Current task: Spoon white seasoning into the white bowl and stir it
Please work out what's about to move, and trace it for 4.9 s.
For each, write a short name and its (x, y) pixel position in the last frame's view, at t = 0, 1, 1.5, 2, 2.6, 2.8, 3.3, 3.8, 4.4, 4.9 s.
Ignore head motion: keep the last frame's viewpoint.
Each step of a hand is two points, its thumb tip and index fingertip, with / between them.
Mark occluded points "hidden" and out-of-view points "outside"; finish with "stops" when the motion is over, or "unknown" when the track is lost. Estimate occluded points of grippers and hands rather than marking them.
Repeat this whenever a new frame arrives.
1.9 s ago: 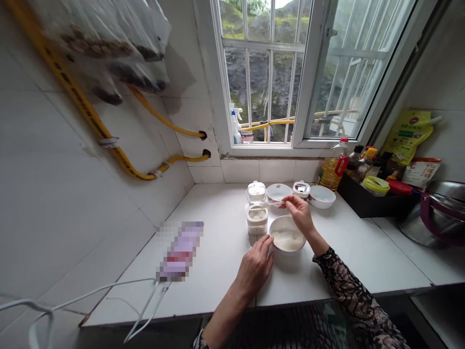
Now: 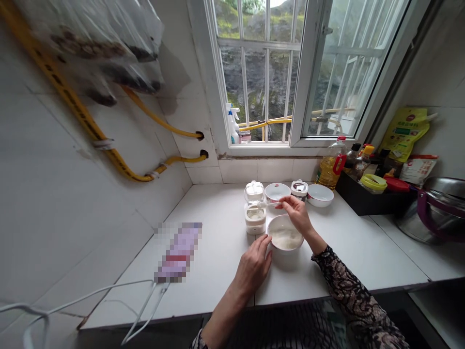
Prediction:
small white plastic spoon: (270, 204) (279, 225) (281, 224) (281, 220) (265, 213) (272, 207) (278, 227) (282, 221) (282, 216) (263, 212)
right hand: (281, 202)/(279, 203) (286, 217)/(281, 220) (289, 214)/(285, 217) (291, 210)/(288, 211) (275, 211)/(271, 214) (284, 205)/(281, 207) (285, 216)/(281, 220) (291, 210)/(288, 212) (290, 206)/(290, 209) (274, 209)/(271, 213)

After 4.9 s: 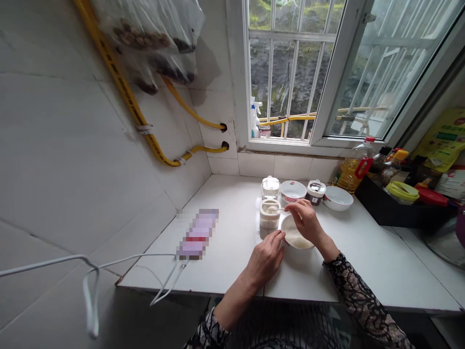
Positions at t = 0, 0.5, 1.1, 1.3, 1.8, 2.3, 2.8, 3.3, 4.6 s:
small white plastic spoon: (279, 208) (297, 215) (296, 220) (294, 222) (293, 224) (294, 208) (285, 205) (294, 225) (293, 209)
right hand: (291, 207)/(287, 210) (308, 207)/(304, 208) (305, 212)/(301, 213) (303, 213)/(300, 214) (301, 215)/(297, 216) (305, 204)/(302, 204) (298, 205)/(293, 206) (301, 216)/(297, 219) (302, 204)/(300, 205)

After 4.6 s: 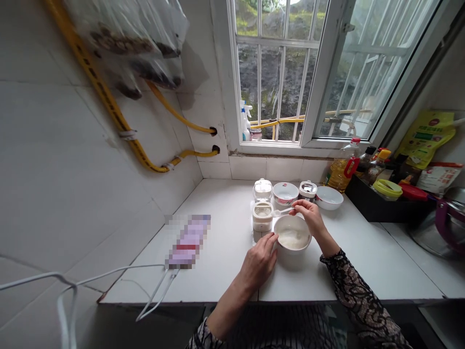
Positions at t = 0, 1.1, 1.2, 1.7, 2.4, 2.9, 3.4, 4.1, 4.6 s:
small white plastic spoon: (285, 210) (285, 227) (285, 227) (285, 226) (287, 225) (285, 227) (289, 220) (277, 204) (287, 208)
right hand: (293, 205)/(292, 206) (292, 219)/(288, 222) (292, 218)/(288, 222) (293, 217)/(289, 219) (294, 216)/(290, 219) (292, 217)/(288, 219) (298, 211)/(295, 212) (289, 205)/(287, 206) (298, 204)/(297, 205)

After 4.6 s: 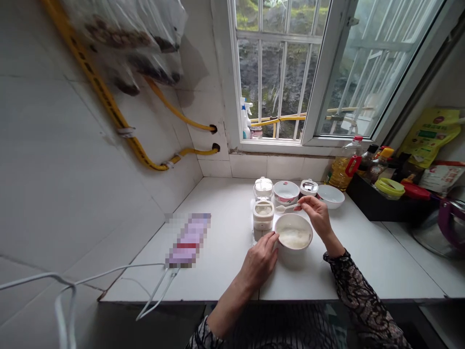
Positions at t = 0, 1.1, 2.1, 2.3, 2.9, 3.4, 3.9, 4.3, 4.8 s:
small white plastic spoon: (288, 207) (292, 220) (289, 222) (289, 221) (288, 221) (288, 223) (287, 224) (287, 224) (289, 218)
right hand: (300, 203)/(298, 204) (301, 211)/(298, 212) (297, 214)/(293, 214) (298, 212)/(295, 212) (296, 212)/(294, 213) (296, 213)/(293, 214) (294, 214)/(292, 214) (295, 213)/(292, 214) (297, 209)/(295, 210)

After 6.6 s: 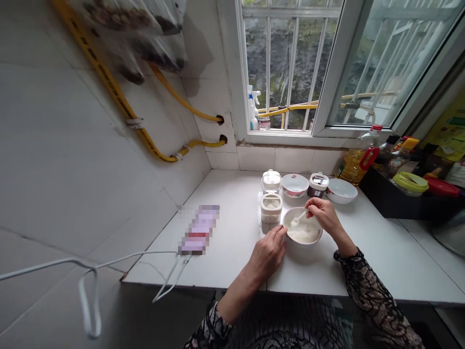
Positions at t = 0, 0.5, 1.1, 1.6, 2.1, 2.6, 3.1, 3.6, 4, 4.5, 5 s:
small white plastic spoon: (299, 217) (301, 209) (284, 201) (312, 219) (298, 217) (303, 216) (301, 210) (278, 201) (302, 206) (299, 216) (298, 216)
right hand: (309, 208)/(305, 209) (311, 200)/(309, 202) (296, 202)/(290, 205) (317, 215)/(312, 219) (308, 213)/(303, 217) (314, 207)/(311, 211) (314, 203)/(311, 206) (294, 205)/(285, 206) (314, 201)/(309, 204) (310, 210)/(305, 214) (310, 207)/(307, 210)

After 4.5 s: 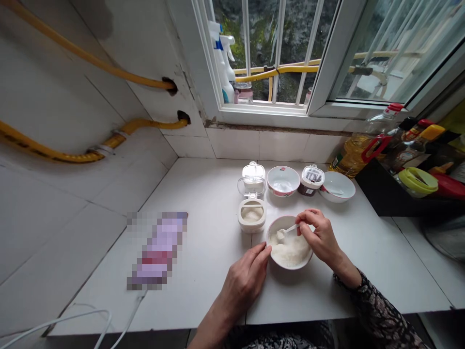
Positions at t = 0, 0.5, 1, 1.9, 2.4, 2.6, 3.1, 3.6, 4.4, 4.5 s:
small white plastic spoon: (288, 231) (287, 231) (264, 210) (285, 231) (286, 219) (276, 209) (284, 219) (283, 233) (271, 207) (264, 216)
right hand: (301, 223)/(296, 228) (302, 219)/(299, 223) (284, 215)/(274, 217) (299, 222)/(294, 228) (302, 212)/(299, 214) (294, 210)/(290, 211) (304, 217)/(297, 221) (296, 226)/(291, 234) (290, 212)/(284, 212) (283, 219)/(272, 222)

